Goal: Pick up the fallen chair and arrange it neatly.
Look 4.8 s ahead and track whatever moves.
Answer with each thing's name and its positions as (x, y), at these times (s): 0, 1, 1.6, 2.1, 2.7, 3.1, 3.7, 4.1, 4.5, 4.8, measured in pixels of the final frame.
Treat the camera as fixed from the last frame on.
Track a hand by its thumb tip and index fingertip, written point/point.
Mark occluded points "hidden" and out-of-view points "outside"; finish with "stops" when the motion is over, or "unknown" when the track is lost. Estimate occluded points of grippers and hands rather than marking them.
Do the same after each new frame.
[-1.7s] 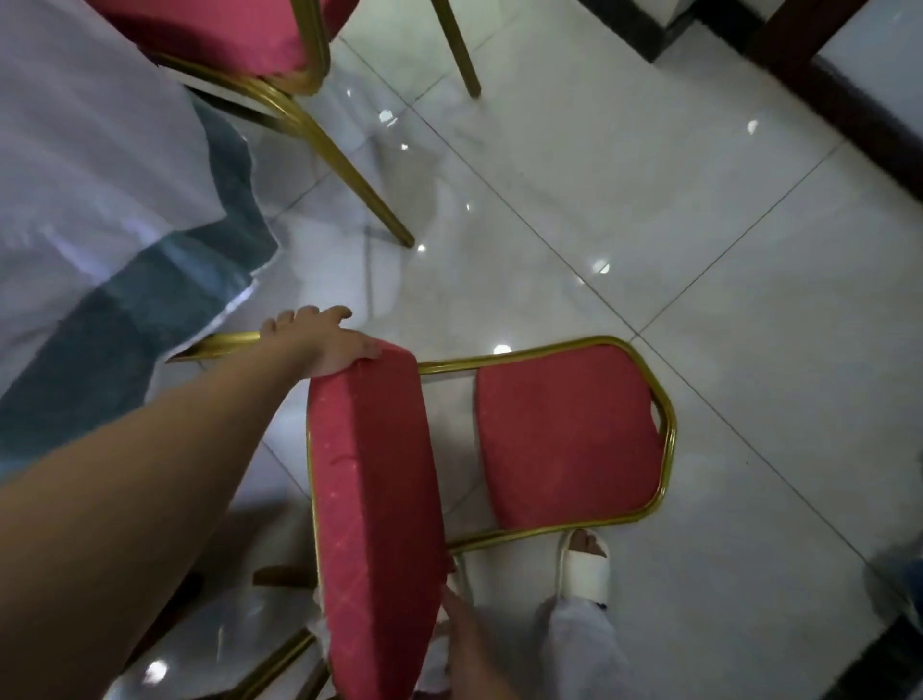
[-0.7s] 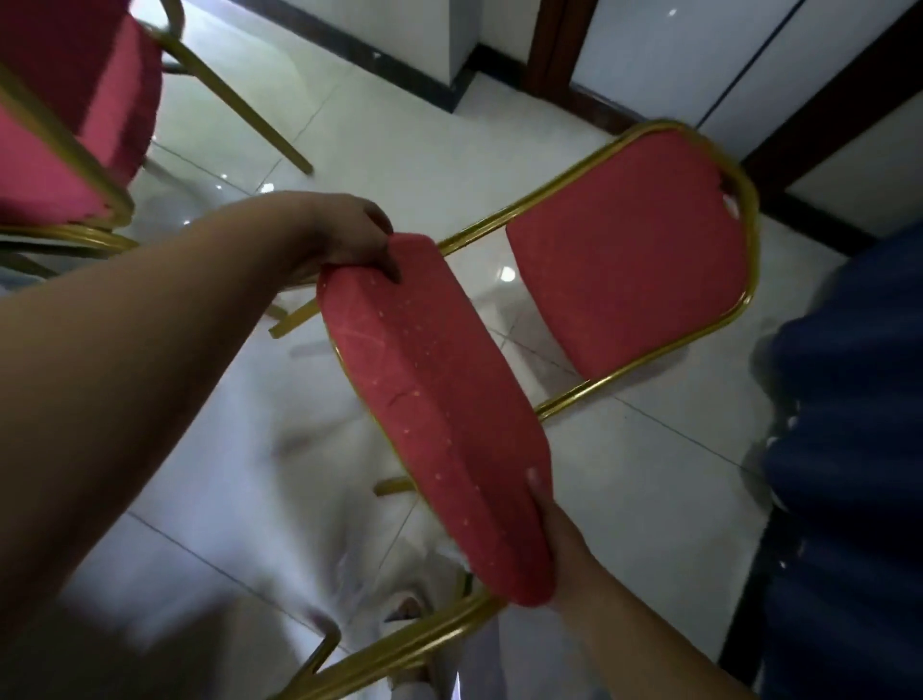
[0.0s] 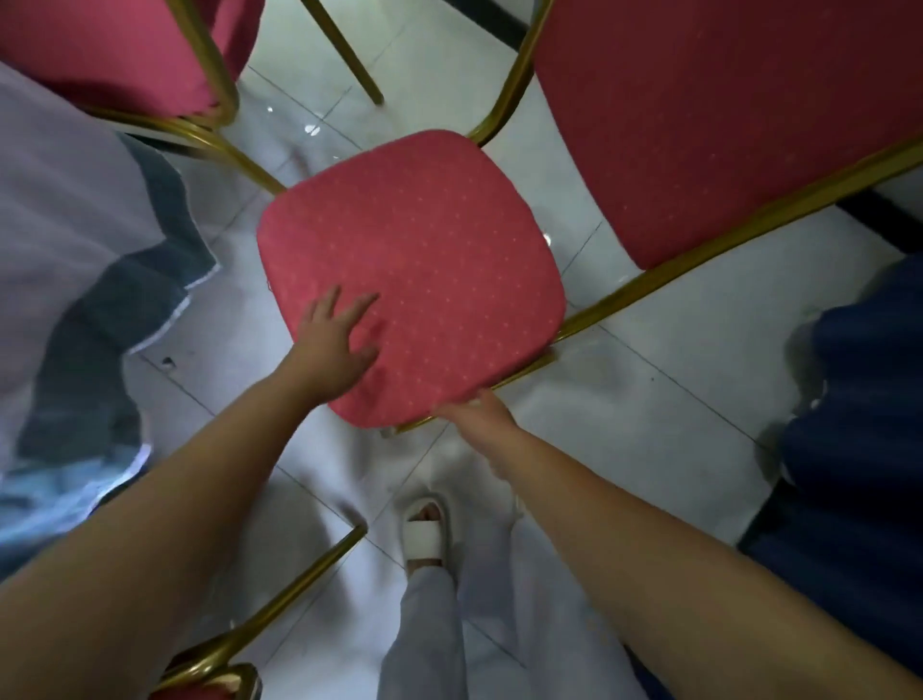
red banquet chair with gold frame: (440, 274) (443, 178) (543, 174) (317, 309) stops
left hand: (377, 349)/(372, 292) outside (828, 328)/(661, 161) unknown
right hand: (429, 399)/(469, 382) outside (724, 42)/(635, 2) unknown

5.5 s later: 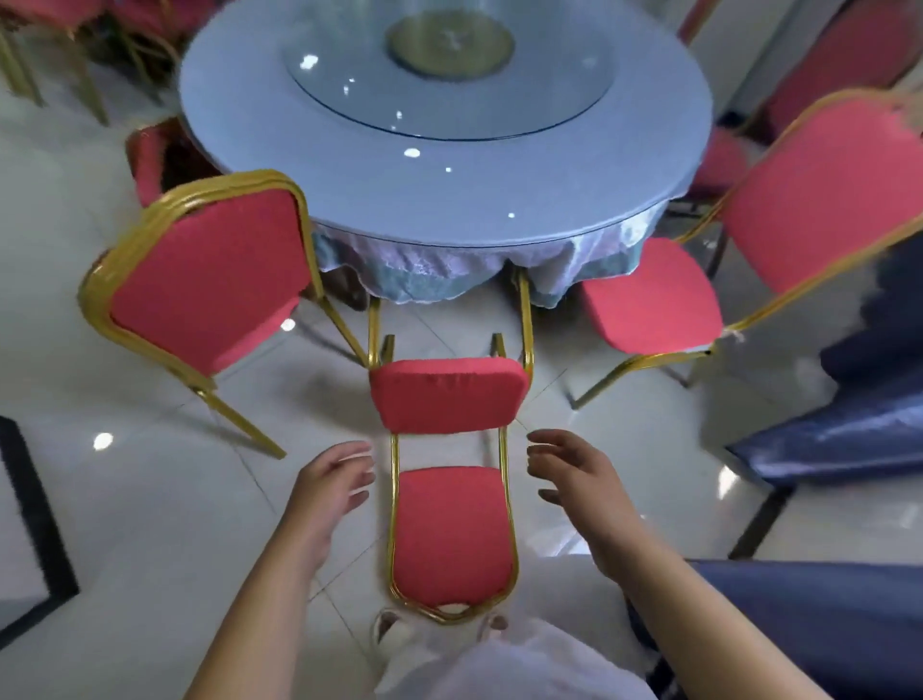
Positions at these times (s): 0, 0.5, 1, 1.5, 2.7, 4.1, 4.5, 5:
red banquet chair with gold frame: (448, 411) (448, 411) (448, 411) (454, 434) (504, 408) (432, 357) (432, 357) hidden
left hand: (369, 459)/(374, 447) (389, 507)/(395, 496) (407, 516)/(406, 521) (404, 518)/(401, 534) (401, 487)/(407, 490) (18, 273)/(19, 251) outside outside
right hand: (534, 456)/(525, 438) (562, 506)/(560, 492) (514, 532)/(533, 537) (499, 534)/(516, 542) (663, 493)/(661, 493) (128, 244)/(137, 228) outside outside

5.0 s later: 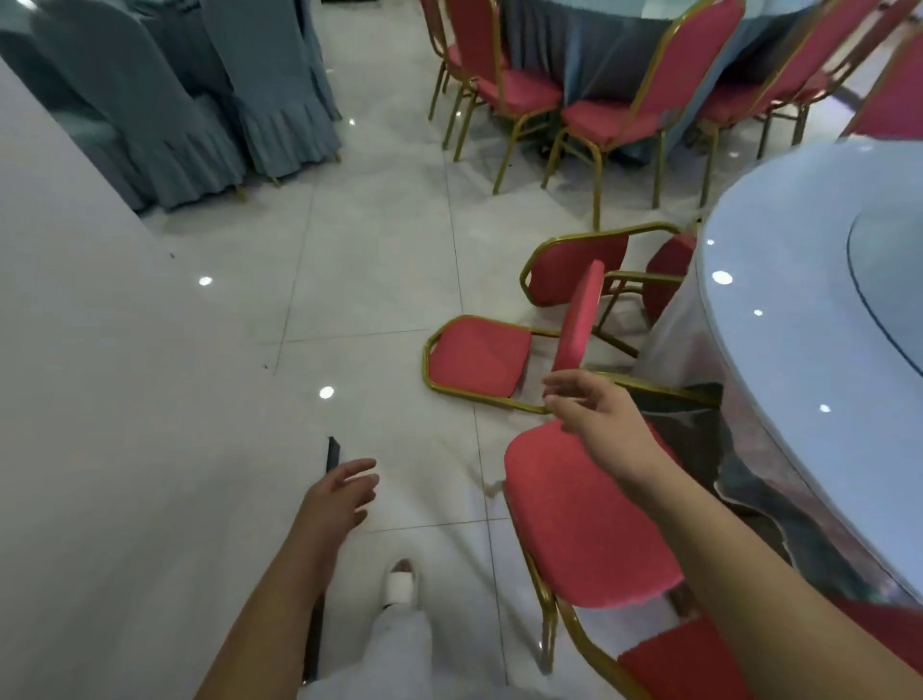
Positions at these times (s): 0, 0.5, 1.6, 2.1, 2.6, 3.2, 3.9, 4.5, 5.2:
red banquet chair with gold frame: (565, 339) (565, 339) (570, 340) (526, 342) (474, 290) (546, 293) (621, 312) stops
left hand: (378, 482)/(381, 467) (354, 315)/(361, 311) (539, 332)/(538, 351) (506, 342)/(520, 351) (456, 295)/(466, 304) (564, 260)/(560, 255) (550, 57)/(556, 56) (480, 58)/(486, 59) outside
right hand: (547, 400)/(540, 384) (490, 307)/(491, 298) (571, 296)/(593, 300) (521, 292)/(536, 287) (487, 238)/(493, 236) (590, 233)/(599, 234) (605, 72)/(606, 71) (531, 31)/(540, 38) (623, 3)/(636, 8)

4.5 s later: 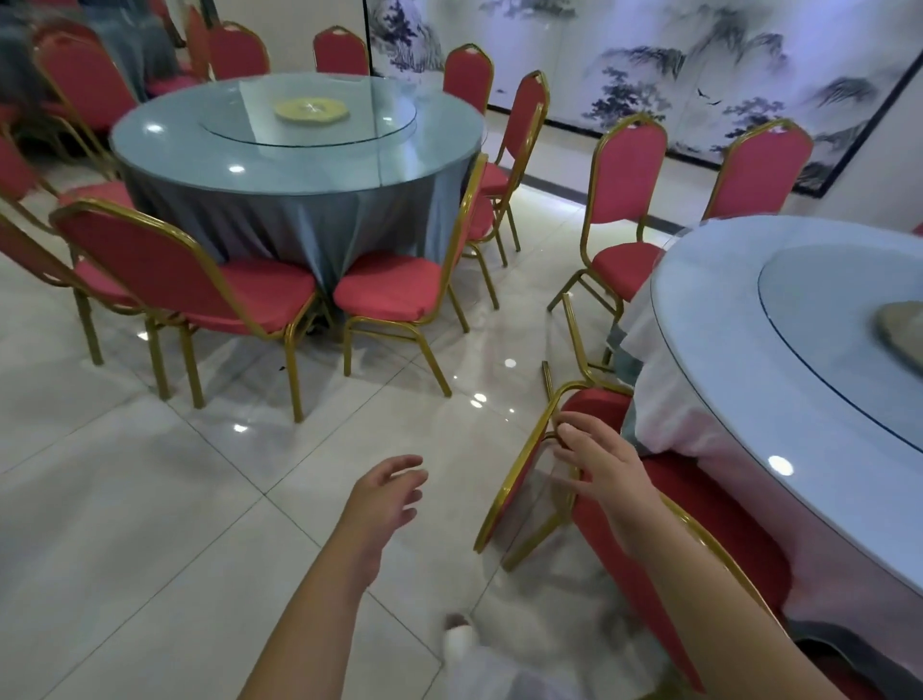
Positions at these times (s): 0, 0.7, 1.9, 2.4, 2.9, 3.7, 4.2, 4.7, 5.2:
red banquet chair with gold frame: (584, 411) (584, 411) (584, 411) (593, 419) (586, 401) (539, 364) (545, 333) (558, 330) (570, 322)
left hand: (423, 472)/(427, 463) (449, 250)/(457, 244) (499, 395)/(515, 397) (503, 476)/(511, 489) (505, 436)/(501, 446) (489, 304)/(497, 316) (494, 246)/(498, 249) (502, 231)/(510, 232) (529, 231)/(545, 233)
right hand: (559, 427)/(555, 413) (517, 254)/(525, 249) (506, 452)/(522, 481) (486, 497)/(499, 521) (473, 479)/(494, 509) (452, 416)/(456, 410) (493, 299)/(496, 297) (512, 250)/(514, 253) (537, 259)/(535, 255)

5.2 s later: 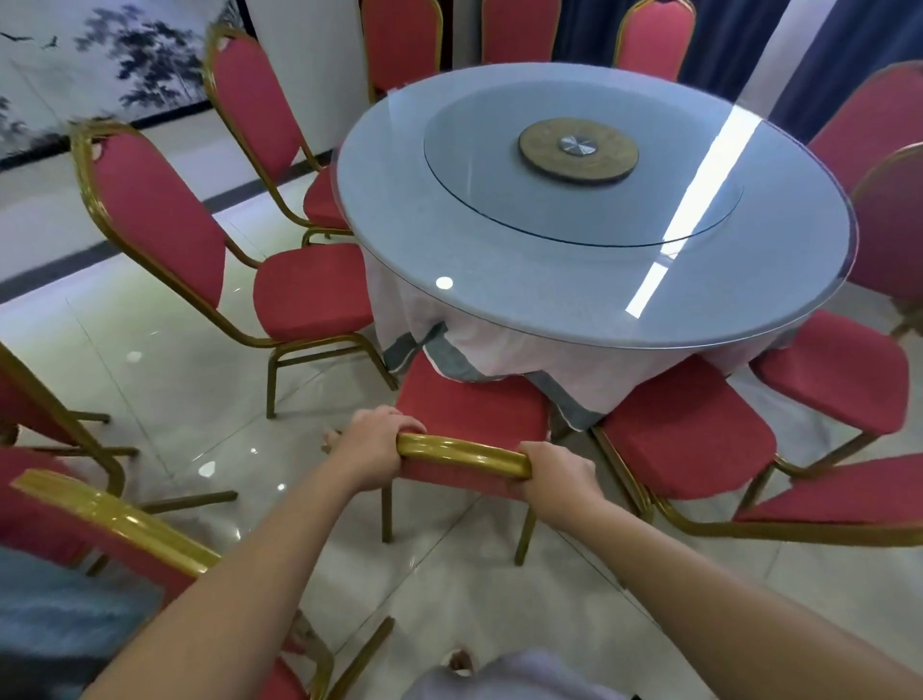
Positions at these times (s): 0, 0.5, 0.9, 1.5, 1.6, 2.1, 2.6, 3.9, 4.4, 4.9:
red banquet chair with gold frame: (695, 440) (695, 440) (695, 440) (695, 440) (695, 440) (727, 451) (689, 428) (663, 424) (649, 406) (670, 413)
red banquet chair with gold frame: (469, 430) (448, 399) (462, 400) (468, 409) stops
left hand: (408, 459)/(430, 433) (366, 396)/(394, 376) (417, 432)/(406, 344) outside outside outside outside outside (876, 464)/(891, 439) outside/(914, 438)
right hand: (514, 476)/(516, 479) (475, 425)/(468, 420) (522, 467)/(517, 401) outside outside outside outside outside outside outside

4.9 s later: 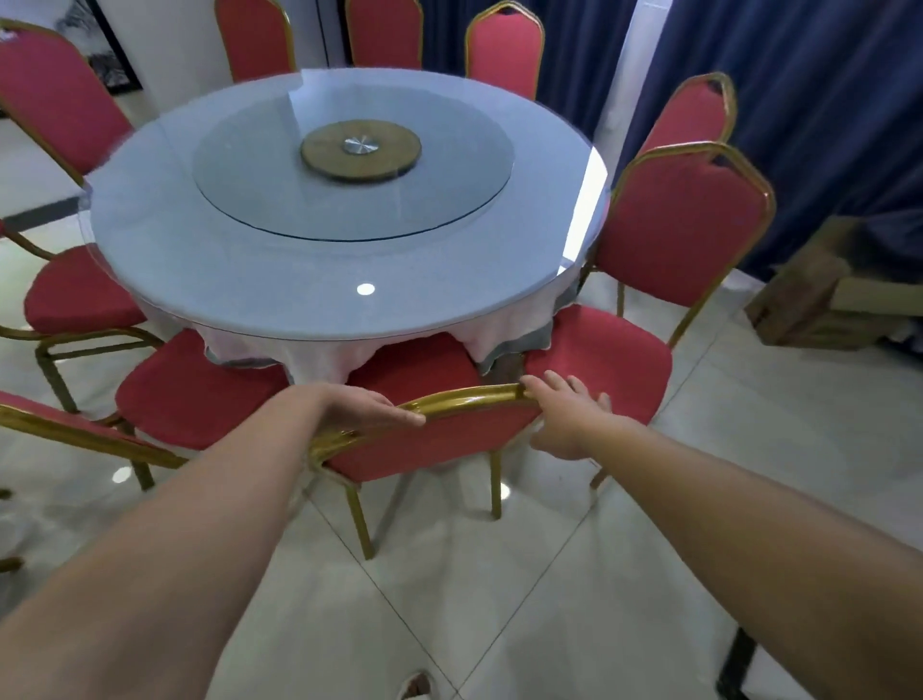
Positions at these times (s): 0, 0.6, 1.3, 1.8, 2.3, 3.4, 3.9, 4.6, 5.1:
red banquet chair with gold frame: (425, 411) (467, 393) stops
red banquet chair with gold frame: (617, 343) (617, 343) (617, 343) (644, 296) (619, 304) (713, 339) (725, 307) (728, 252) (816, 198)
left hand: (426, 426)/(403, 423) (691, 307)/(699, 308) (805, 195)/(792, 171) (781, 155)/(730, 142) (747, 182)/(702, 185) (891, 337)/(841, 292) (809, 326)/(802, 301) (744, 286)/(718, 252) (821, 157)/(777, 139)
right hand: (532, 439)/(522, 373) (857, 340)/(864, 294) outside (910, 154)/(898, 132) (828, 166)/(805, 145) (842, 270)/(848, 251) (827, 277)/(805, 270) (764, 253)/(735, 215) (815, 166)/(786, 145)

